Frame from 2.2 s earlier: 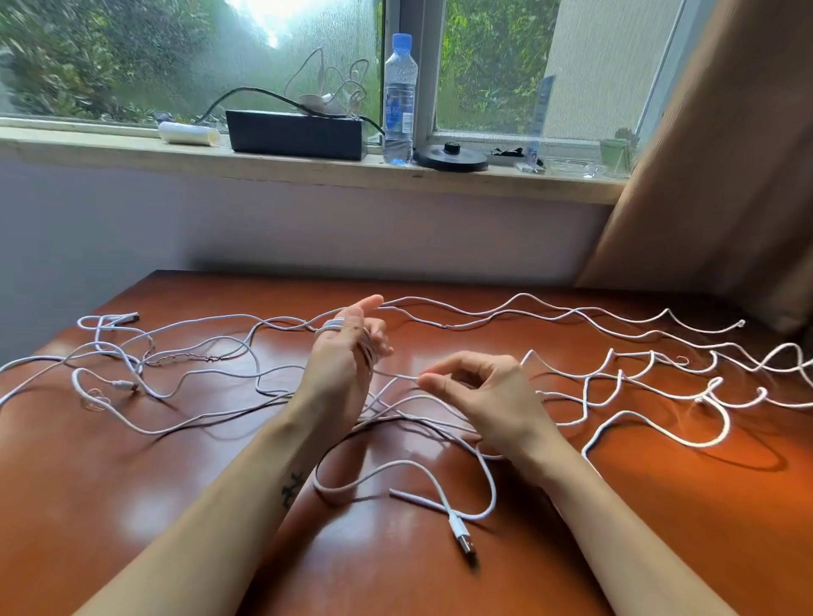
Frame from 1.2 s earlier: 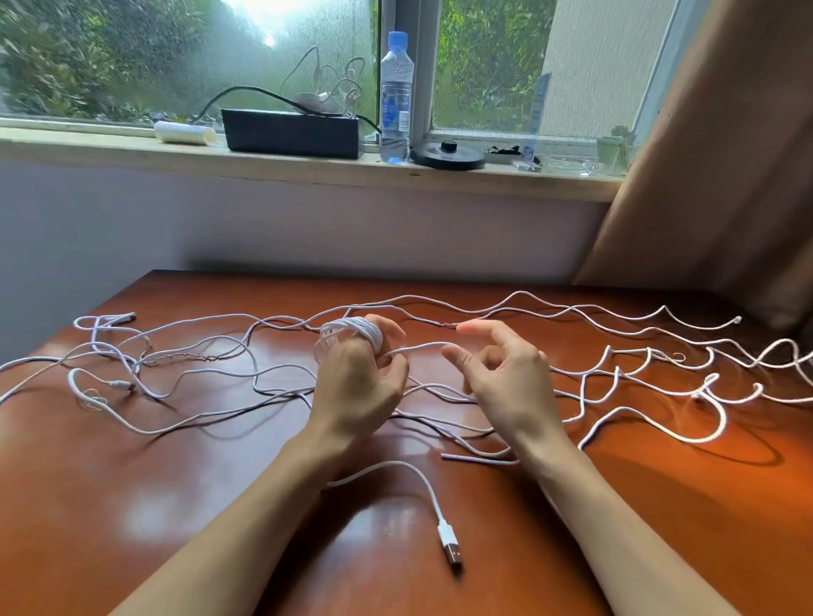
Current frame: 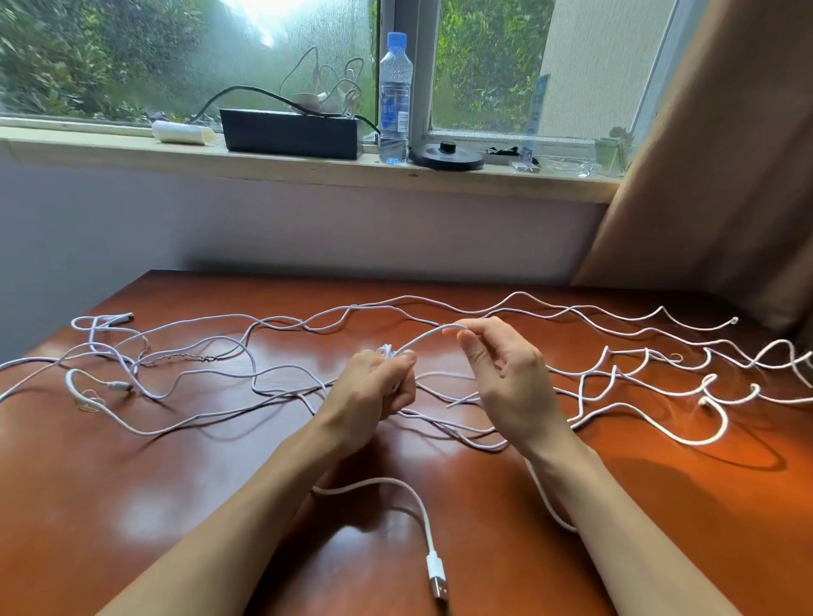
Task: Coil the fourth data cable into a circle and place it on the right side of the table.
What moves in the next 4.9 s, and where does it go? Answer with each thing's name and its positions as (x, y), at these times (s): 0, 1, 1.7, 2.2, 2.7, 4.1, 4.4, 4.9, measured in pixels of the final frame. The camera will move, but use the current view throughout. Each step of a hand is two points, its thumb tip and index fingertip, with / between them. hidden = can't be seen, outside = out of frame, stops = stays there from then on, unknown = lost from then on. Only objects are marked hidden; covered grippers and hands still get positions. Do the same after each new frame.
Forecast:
white data cable (fourth): (387, 352) (342, 338) (344, 339) (367, 361) (395, 379) (412, 378) (412, 369) (420, 362)
left hand: (411, 356)/(395, 411) (341, 313)/(360, 337) (342, 313)/(388, 309) (380, 330)/(407, 374) (406, 338)/(428, 411) (413, 365)/(455, 406) (419, 349)/(451, 385) (420, 344)/(426, 382)
right hand: (466, 333)/(454, 329) (430, 369)/(430, 376) (460, 379)/(422, 359) (450, 336)/(428, 362) (440, 353)/(425, 353) (432, 378)/(416, 380) (435, 373)/(418, 361) (434, 362)/(421, 348)

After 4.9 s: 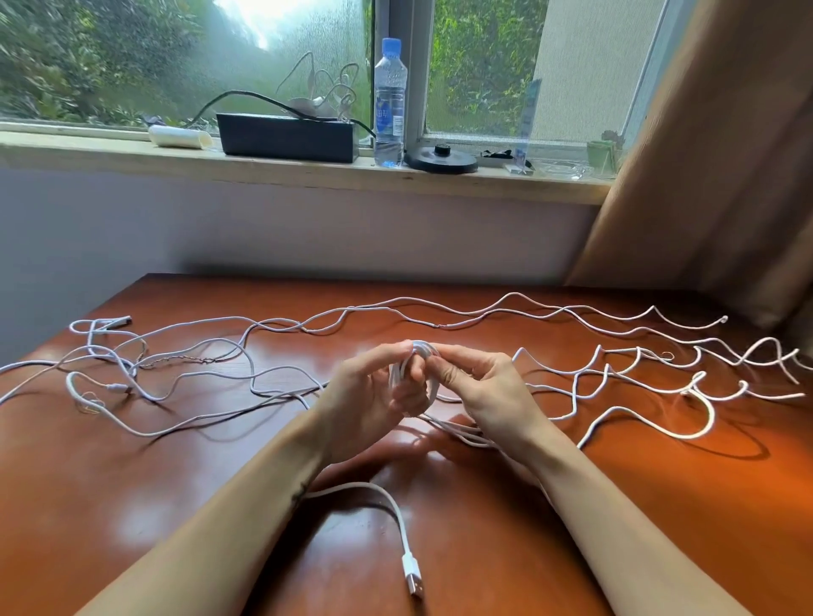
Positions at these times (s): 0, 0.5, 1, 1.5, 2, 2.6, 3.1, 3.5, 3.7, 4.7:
white data cable (fourth): (417, 362) (420, 368) (429, 375) (426, 375) (422, 358) (390, 332) (389, 342) (390, 346) (389, 346) (421, 359)
left hand: (416, 345)/(422, 381) (408, 340)/(426, 360) (419, 373)/(417, 375) (405, 367)/(411, 382) (395, 350)/(407, 364) (375, 343)/(385, 345) (366, 336)/(376, 361) (367, 338)/(373, 364) (368, 337)/(369, 369) (405, 348)/(420, 353)
right hand: (430, 362)/(418, 348) (435, 358)/(425, 344) (440, 361)/(424, 352) (440, 354)/(422, 348) (460, 345)/(464, 356) (424, 379)/(408, 362) (417, 385)/(403, 373) (410, 387)/(403, 380) (400, 392)/(398, 391) (439, 353)/(435, 358)

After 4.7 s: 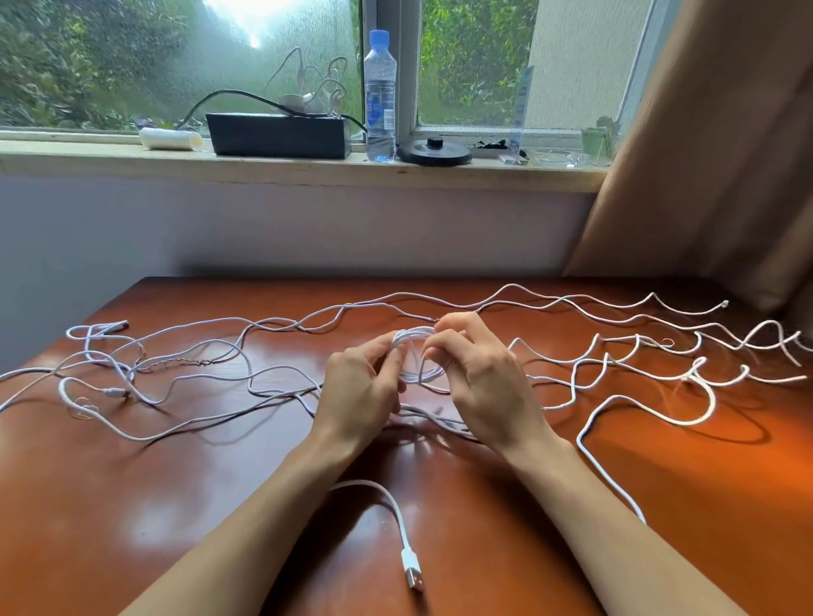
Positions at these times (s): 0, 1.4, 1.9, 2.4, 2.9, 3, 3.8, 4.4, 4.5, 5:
white data cable (fourth): (417, 353) (459, 384) (448, 371) (399, 318) (397, 339) (396, 340) (417, 372) (437, 384) (440, 384) (428, 338)
left hand: (400, 343)/(415, 347) (414, 378)/(448, 378) (434, 370)/(436, 374) (381, 335)/(392, 341) (373, 336)/(385, 357) (374, 337)/(385, 357) (387, 363)/(387, 377) (420, 372)/(427, 392) (420, 373)/(428, 392) (406, 349)/(419, 360)
right hand: (434, 346)/(430, 352) (477, 334)/(461, 347) (465, 328)/(453, 341) (431, 359)/(429, 373) (408, 382)/(412, 406) (410, 382)/(408, 403) (440, 344)/(438, 346) (444, 343)/(444, 348) (448, 344)/(446, 353) (439, 351)/(440, 367)

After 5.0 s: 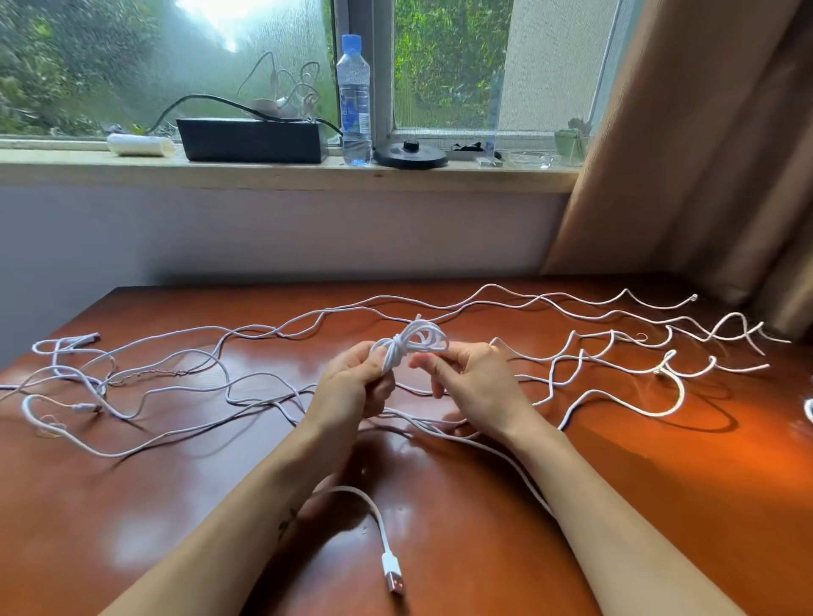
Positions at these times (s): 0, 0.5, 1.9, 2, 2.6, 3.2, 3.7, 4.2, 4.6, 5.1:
white data cable (fourth): (406, 340) (386, 340) (413, 373) (410, 372) (401, 372) (399, 375) (402, 375) (399, 372) (395, 366) (389, 364)
left hand: (385, 353)/(397, 363) (362, 341)/(380, 356) (402, 367)/(408, 365) (417, 374)/(412, 366) (398, 384)/(402, 373) (395, 386)/(398, 377) (396, 386)/(402, 376) (399, 381)/(396, 373) (397, 371)/(392, 367) (393, 364)/(383, 363)
right hand: (417, 353)/(419, 369) (399, 372)/(390, 373) (420, 361)/(419, 360) (420, 360)/(420, 359) (418, 363)/(414, 363) (418, 363)/(415, 362) (433, 359)/(410, 359) (413, 358)/(409, 353) (418, 358)/(402, 355) (400, 397)/(397, 360)

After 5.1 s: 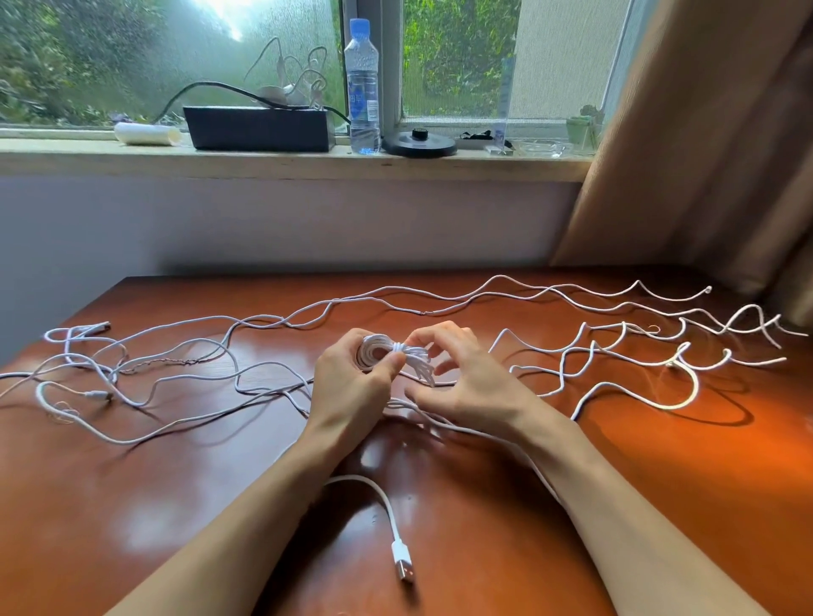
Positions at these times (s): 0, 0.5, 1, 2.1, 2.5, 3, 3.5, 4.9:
white data cable (fourth): (398, 354) (396, 353) (399, 357) (419, 349) (436, 348) (528, 372) (688, 401) outside
left hand: (402, 354)/(392, 353) (400, 350)/(390, 359) (398, 347)/(390, 358) (415, 363)/(404, 339) (431, 364)/(421, 337) (528, 387)/(512, 363) (689, 409)/(670, 387) outside
right hand: (409, 388)/(406, 350) (411, 365)/(403, 345) (422, 374)/(407, 351) (443, 344)/(430, 326) (462, 345)/(456, 333) (567, 368)/(555, 355) (736, 407)/(722, 390) outside

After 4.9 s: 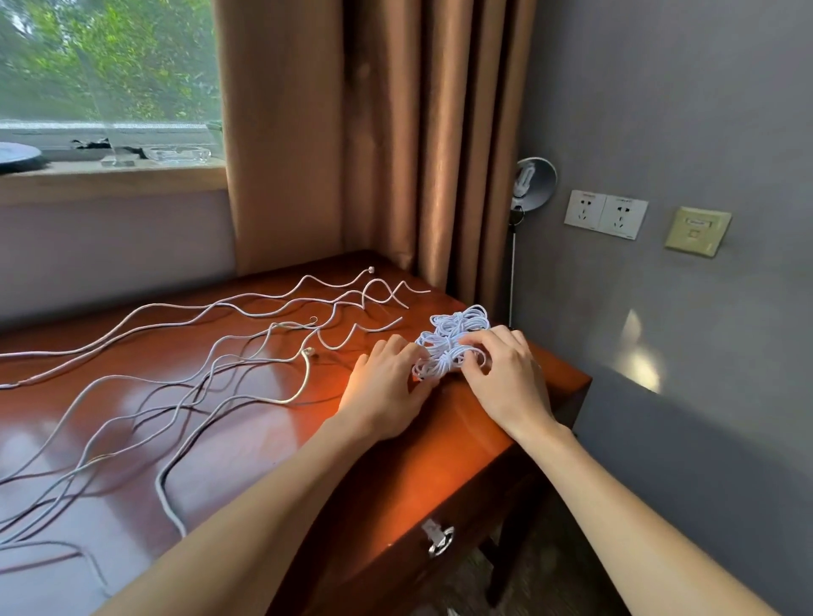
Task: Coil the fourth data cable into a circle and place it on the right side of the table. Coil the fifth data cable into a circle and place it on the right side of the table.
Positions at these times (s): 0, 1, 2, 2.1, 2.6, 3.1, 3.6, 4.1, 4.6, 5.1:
white data cable (fifth): (163, 489) (163, 489) (163, 489) (163, 489) (193, 563) (169, 583) (160, 589) (162, 574) (124, 554) (134, 532)
left hand: (438, 374)/(429, 356) (410, 387)/(400, 349) (296, 407)/(295, 395) (292, 412)/(290, 408) (261, 415)/(255, 416) (211, 429)/(198, 435) (170, 461)/(151, 472) (17, 464)/(28, 486) outside outside
right hand: (472, 355)/(464, 343) (456, 370)/(448, 351) (343, 393)/(326, 372) (336, 392)/(313, 372) (302, 400)/(300, 397) (264, 394)/(256, 387) (169, 403)/(162, 398) (103, 410)/(110, 412) outside/(31, 418) outside

